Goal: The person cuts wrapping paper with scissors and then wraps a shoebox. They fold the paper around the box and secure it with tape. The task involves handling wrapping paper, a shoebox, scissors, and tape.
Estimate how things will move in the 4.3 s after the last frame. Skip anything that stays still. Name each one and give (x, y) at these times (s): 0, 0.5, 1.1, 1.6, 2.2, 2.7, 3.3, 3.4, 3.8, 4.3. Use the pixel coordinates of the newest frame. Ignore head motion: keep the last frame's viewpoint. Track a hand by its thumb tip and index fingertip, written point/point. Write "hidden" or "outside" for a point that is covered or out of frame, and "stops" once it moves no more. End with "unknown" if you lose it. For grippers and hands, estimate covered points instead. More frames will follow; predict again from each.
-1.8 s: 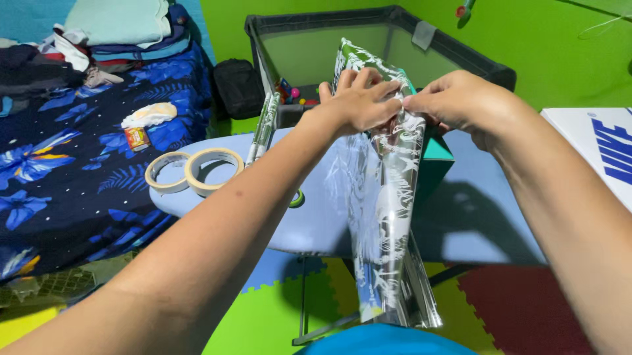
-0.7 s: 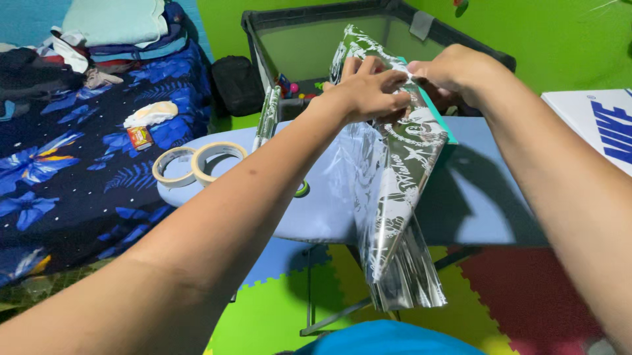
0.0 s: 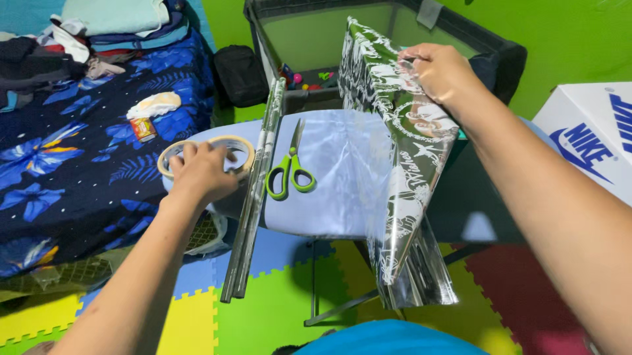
silver patterned wrapping paper sheet: (403, 153) (402, 160) (401, 161) (400, 164) (404, 166) (405, 165) (410, 172) (410, 171) (415, 169) (419, 175)
wide masking tape roll: (227, 158) (318, 10) outside (498, 5) (509, 12) (509, 16) (490, 32) (490, 34) hidden hidden
green-handled scissors: (291, 166) (291, 166) (291, 166) (291, 166) (291, 166) (291, 166) (291, 166) (291, 166) (291, 166) (277, 169)
left hand: (237, 178)/(232, 158) (312, 23)/(316, 12) (437, 13)/outside (472, 32)/(481, 21) (490, 36)/(492, 27) (496, 35)/(492, 34) (500, 42)/(487, 2) (498, 45)/(492, 12) (493, 36)/(493, 20) (508, 46)/(509, 29)
right hand: (414, 66)/(402, 58) (409, 70)/(399, 63) (443, 66)/(438, 60) outside outside outside (513, 17)/(507, 9) (506, 12)/(510, 5) (287, 131)/(291, 131) (285, 182)/(319, 172)

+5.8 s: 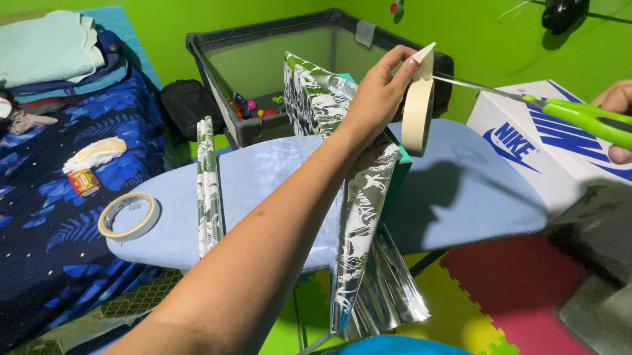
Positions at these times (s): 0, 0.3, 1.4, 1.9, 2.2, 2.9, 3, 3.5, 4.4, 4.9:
wide masking tape roll: (418, 114) (422, 119) (432, 117) (432, 117) (432, 119) (423, 125) (422, 123) (431, 119) (407, 87) (258, 206)
green-handled scissors: (558, 108) (554, 89) (537, 81) (529, 75) (523, 91) (463, 190) stops
small piece of masking tape: hidden hidden hidden hidden hidden (421, 53) (418, 48) hidden hidden (350, 28)
left hand: (416, 60)/(424, 67) (418, 63)/(425, 73) (421, 61)/(429, 72) (423, 59)/(431, 69) (417, 58)/(424, 69) (415, 63)/(424, 67) (414, 64)/(422, 62) (429, 64)/(436, 85) (392, 56)/(398, 59) (278, 181)/(273, 149)
right hand: (573, 127)/(586, 126) (578, 118)/(583, 117) (588, 105)/(586, 103) (579, 101)/(573, 95) (564, 114)/(563, 113) (426, 66)/(423, 56) (416, 56)/(414, 51) (441, 6)/(441, 9) (367, 103)/(337, 33) (370, 106)/(361, 14)

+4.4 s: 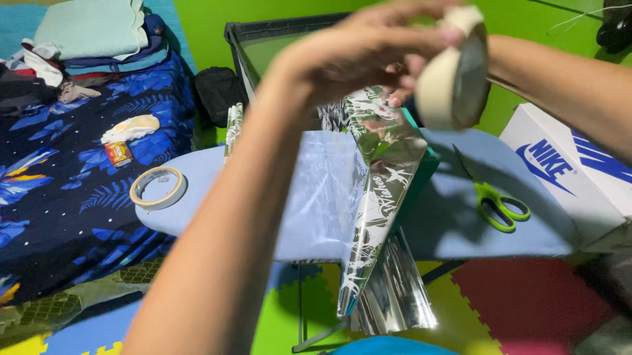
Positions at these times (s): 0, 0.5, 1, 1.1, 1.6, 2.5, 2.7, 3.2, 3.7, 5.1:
wide masking tape roll: (453, 75) (285, 189) stops
small piece of masking tape: hidden (396, 23) (438, 38) (444, 59) (409, 87) (410, 95) (411, 97) (405, 102) stops
left hand: (438, 49)/(443, 54) (305, 169)/(304, 138) (408, 121)/(395, 103) (408, 122)/(396, 100) (409, 122)/(385, 68) (409, 123)/(392, 105) (408, 122)/(392, 105) (406, 123)/(392, 106) (406, 125)/(394, 104) (353, 69)/(369, 59)
right hand: (404, 100)/(382, 28) (406, 103)/(409, 10) (417, 82)/(438, 39) (428, 70)/(437, 58) (407, 89)/(414, 86) (405, 102)/(434, 86) (404, 102)/(430, 91) (408, 95)/(412, 103) (406, 106)/(392, 116) (411, 101)/(398, 122)

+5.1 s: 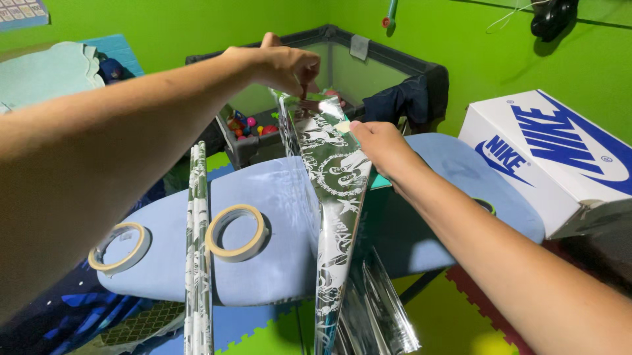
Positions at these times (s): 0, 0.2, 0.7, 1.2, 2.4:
silver patterned wrapping paper sheet: (338, 195) (336, 193) (330, 199) (342, 214) (352, 206)
left hand: (295, 100)/(310, 87) (304, 108)/(322, 94) (321, 113)/(320, 96) (323, 134)/(330, 127) (360, 141)/(338, 131)
right hand: (353, 124)/(346, 145) (353, 121)/(347, 143) (349, 119)/(350, 135) (341, 166)/(356, 155) (319, 91)/(324, 109)

